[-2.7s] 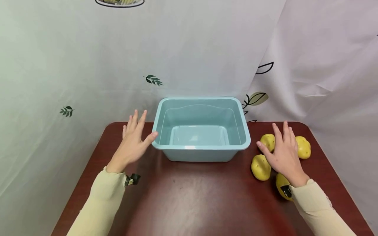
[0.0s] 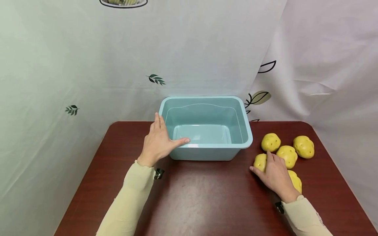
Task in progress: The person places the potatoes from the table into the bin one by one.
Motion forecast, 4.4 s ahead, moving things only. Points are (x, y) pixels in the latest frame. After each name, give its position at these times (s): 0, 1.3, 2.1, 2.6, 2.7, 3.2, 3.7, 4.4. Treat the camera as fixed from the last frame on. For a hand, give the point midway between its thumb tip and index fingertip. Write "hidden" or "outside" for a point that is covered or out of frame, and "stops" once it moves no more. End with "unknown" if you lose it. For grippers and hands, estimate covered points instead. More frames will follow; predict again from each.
yellow potato: (262, 164) (262, 162) (263, 157) (265, 154) (265, 152) (267, 148) (268, 145) (271, 140)
right hand: (261, 161) (262, 162) (263, 156) (265, 154) (265, 153) (267, 148) (269, 144) (272, 139)

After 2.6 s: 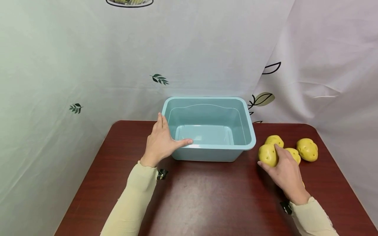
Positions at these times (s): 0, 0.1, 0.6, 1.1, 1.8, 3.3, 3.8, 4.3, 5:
yellow potato: (268, 155) (269, 154) (271, 149) (272, 147) (275, 142) (266, 130) (260, 129) (253, 127) (245, 125)
right hand: (268, 156) (268, 155) (270, 149) (272, 146) (275, 141) (265, 130) (259, 128) (251, 126) (241, 124)

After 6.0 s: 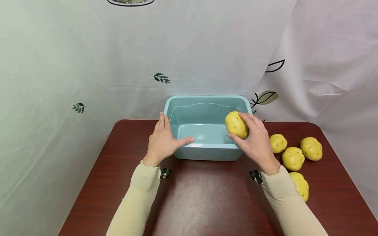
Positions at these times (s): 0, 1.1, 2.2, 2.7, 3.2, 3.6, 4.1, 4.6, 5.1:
yellow potato: (237, 125) (227, 143) stops
right hand: (233, 125) (239, 127) (257, 131) (267, 136) (273, 146) (278, 154) (279, 162) (284, 175) (294, 179)

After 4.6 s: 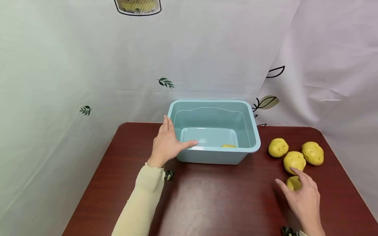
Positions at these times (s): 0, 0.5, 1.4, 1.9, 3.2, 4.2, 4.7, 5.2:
yellow potato: (294, 185) (294, 185) (294, 186) (293, 187) (289, 184) (281, 175) (279, 168) (276, 164)
right hand: (285, 177) (295, 181) (300, 188) (300, 191) (298, 187) (292, 179) (290, 173) (287, 168)

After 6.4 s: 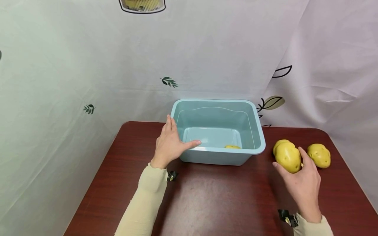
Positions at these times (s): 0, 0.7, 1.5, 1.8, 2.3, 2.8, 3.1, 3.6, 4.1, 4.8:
yellow potato: (288, 157) (285, 150) (280, 144) (278, 141) (275, 138) (271, 133) (267, 132) (260, 129) (253, 127) (247, 125)
right hand: (288, 157) (285, 149) (280, 142) (278, 140) (274, 137) (269, 133) (265, 130) (257, 127) (252, 126) (246, 124)

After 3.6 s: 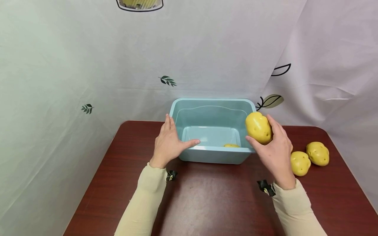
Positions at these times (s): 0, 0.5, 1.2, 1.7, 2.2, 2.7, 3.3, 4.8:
yellow potato: (259, 128) (252, 126) (246, 124) (244, 123) (242, 124) (233, 135) stops
right hand: (256, 126) (250, 124) (245, 123) (242, 122) (241, 123) (241, 124) (248, 123) (277, 128)

